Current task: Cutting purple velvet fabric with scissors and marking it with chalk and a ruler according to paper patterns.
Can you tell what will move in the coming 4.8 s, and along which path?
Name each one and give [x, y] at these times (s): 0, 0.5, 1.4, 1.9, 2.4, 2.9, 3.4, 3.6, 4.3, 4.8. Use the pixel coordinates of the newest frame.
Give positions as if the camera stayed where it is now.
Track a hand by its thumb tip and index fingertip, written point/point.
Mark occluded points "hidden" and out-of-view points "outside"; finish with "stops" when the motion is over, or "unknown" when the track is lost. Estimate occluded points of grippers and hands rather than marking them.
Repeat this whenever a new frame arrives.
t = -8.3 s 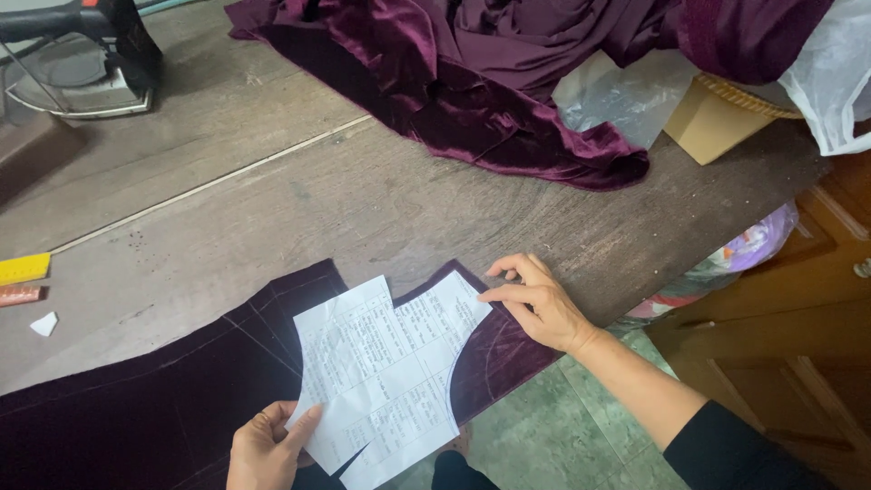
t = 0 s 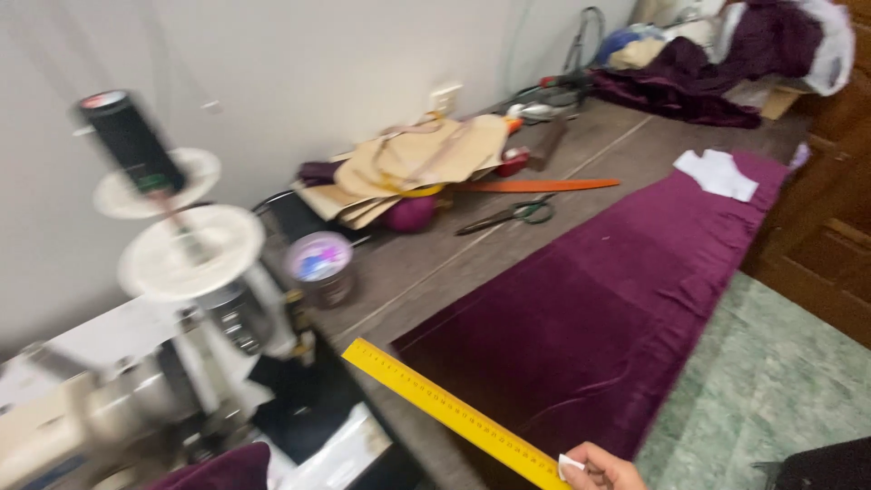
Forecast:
yellow ruler: [470, 423] [644, 229] [768, 90] [733, 59] [728, 47] stops
white tailor's chalk: [569, 465] [654, 294] [729, 143] [681, 113] [655, 132] stops
cut purple velvet garment piece: hidden hidden [595, 190] [613, 157] [592, 175] [601, 165] [630, 114] [557, 201] [591, 157] [622, 133]

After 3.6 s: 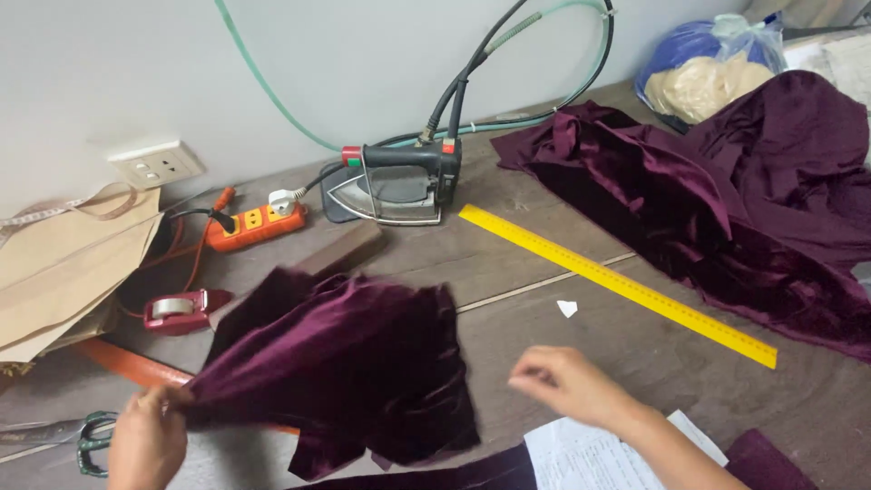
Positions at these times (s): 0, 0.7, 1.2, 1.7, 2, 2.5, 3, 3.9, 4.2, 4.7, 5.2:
cut purple velvet garment piece: [354, 361] [326, 354] [309, 371] [250, 335] [316, 308] [314, 299] [334, 354] [426, 321] [423, 332] [308, 361] [349, 402]
left hand: [175, 415]/[190, 394] [346, 374]/[351, 372] [173, 319]/[189, 336] outside [88, 295]/[80, 274] outside/[4, 319] [149, 247]/[255, 247] [445, 377]/[413, 382] [369, 369]/[365, 374] [288, 419]/[276, 381] [228, 401]/[235, 401]
right hand: [512, 383]/[517, 388] [417, 334]/[412, 340] [333, 392]/[339, 330] [447, 227]/[435, 221] [476, 201]/[481, 188] [559, 217]/[523, 165] [270, 407]/[309, 309] [571, 300]/[579, 320] [558, 297]/[543, 303] [511, 312]/[505, 325] [492, 319]/[504, 334]

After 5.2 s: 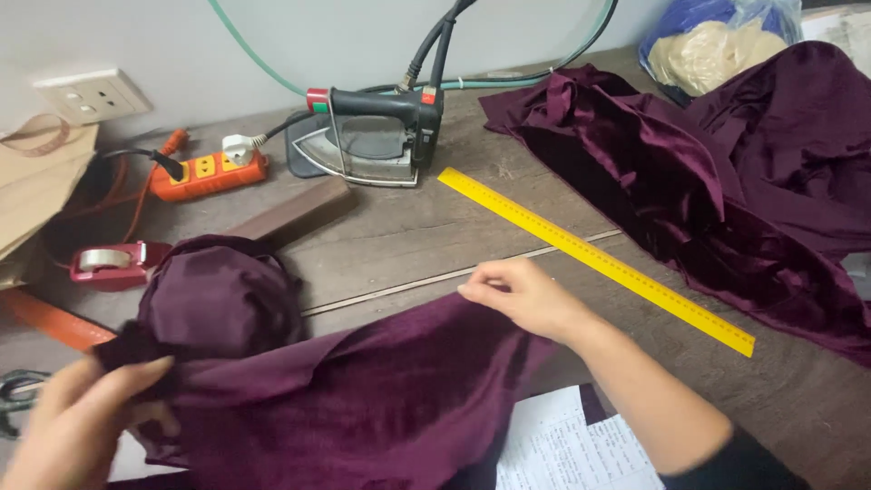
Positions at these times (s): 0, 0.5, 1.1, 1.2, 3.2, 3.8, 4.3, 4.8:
yellow ruler: [593, 259] [593, 259] [592, 261] [592, 260] hidden [530, 442] [533, 458] [522, 430]
white tailor's chalk: [542, 285] [542, 285] [542, 285] [542, 285] [542, 285] [505, 265] [496, 256] [496, 259]
left hand: [161, 368]/[171, 367] [252, 340]/[223, 328] [435, 332]/[423, 294] [435, 333]/[421, 293] unknown
right hand: [462, 292]/[474, 309] [555, 259]/[555, 258] [612, 289]/[620, 268] [613, 288]/[623, 269] [526, 300]/[515, 283] [501, 279]/[498, 270] [494, 261]/[481, 251] [492, 265]/[494, 263]

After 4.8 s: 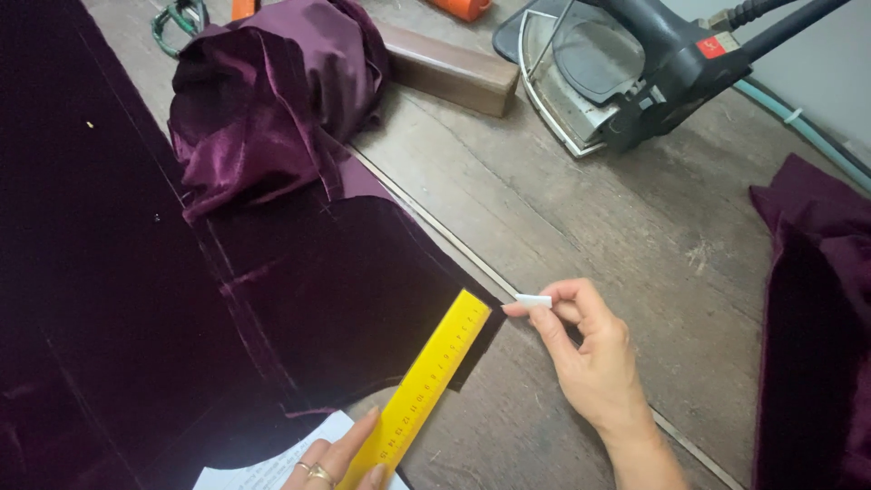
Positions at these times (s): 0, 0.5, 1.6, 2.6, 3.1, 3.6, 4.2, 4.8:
yellow ruler: [374, 463] [374, 466] [358, 471] [359, 475] [363, 474] [369, 476] stops

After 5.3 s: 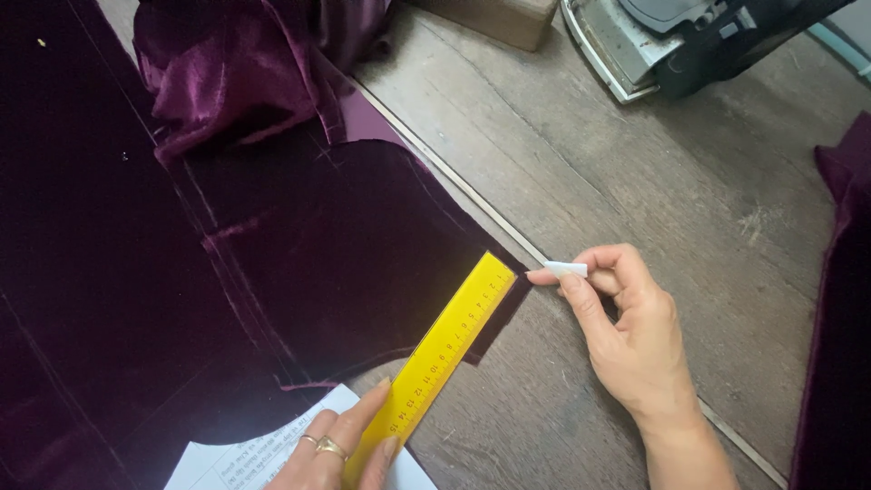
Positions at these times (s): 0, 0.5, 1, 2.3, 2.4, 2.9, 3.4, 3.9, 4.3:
yellow ruler: [367, 456] [385, 442] [391, 431] [666, 447] [661, 452] outside outside outside outside
white tailor's chalk: [566, 269] [567, 277] [566, 277] outside outside outside outside outside outside
cut purple velvet garment piece: [286, 140] [286, 140] [286, 140] [246, 23] [285, 44] [292, 29] [287, 15] stops
left hand: [398, 455]/[390, 390] [395, 465]/[389, 395] [391, 435]/[388, 387] [310, 93]/[321, 103] outside outside [375, 206]/[394, 170] [164, 488]/outside outside
right hand: [565, 275]/[571, 279] [567, 285]/[572, 288] [565, 284]/[571, 290] outside outside outside outside outside outside

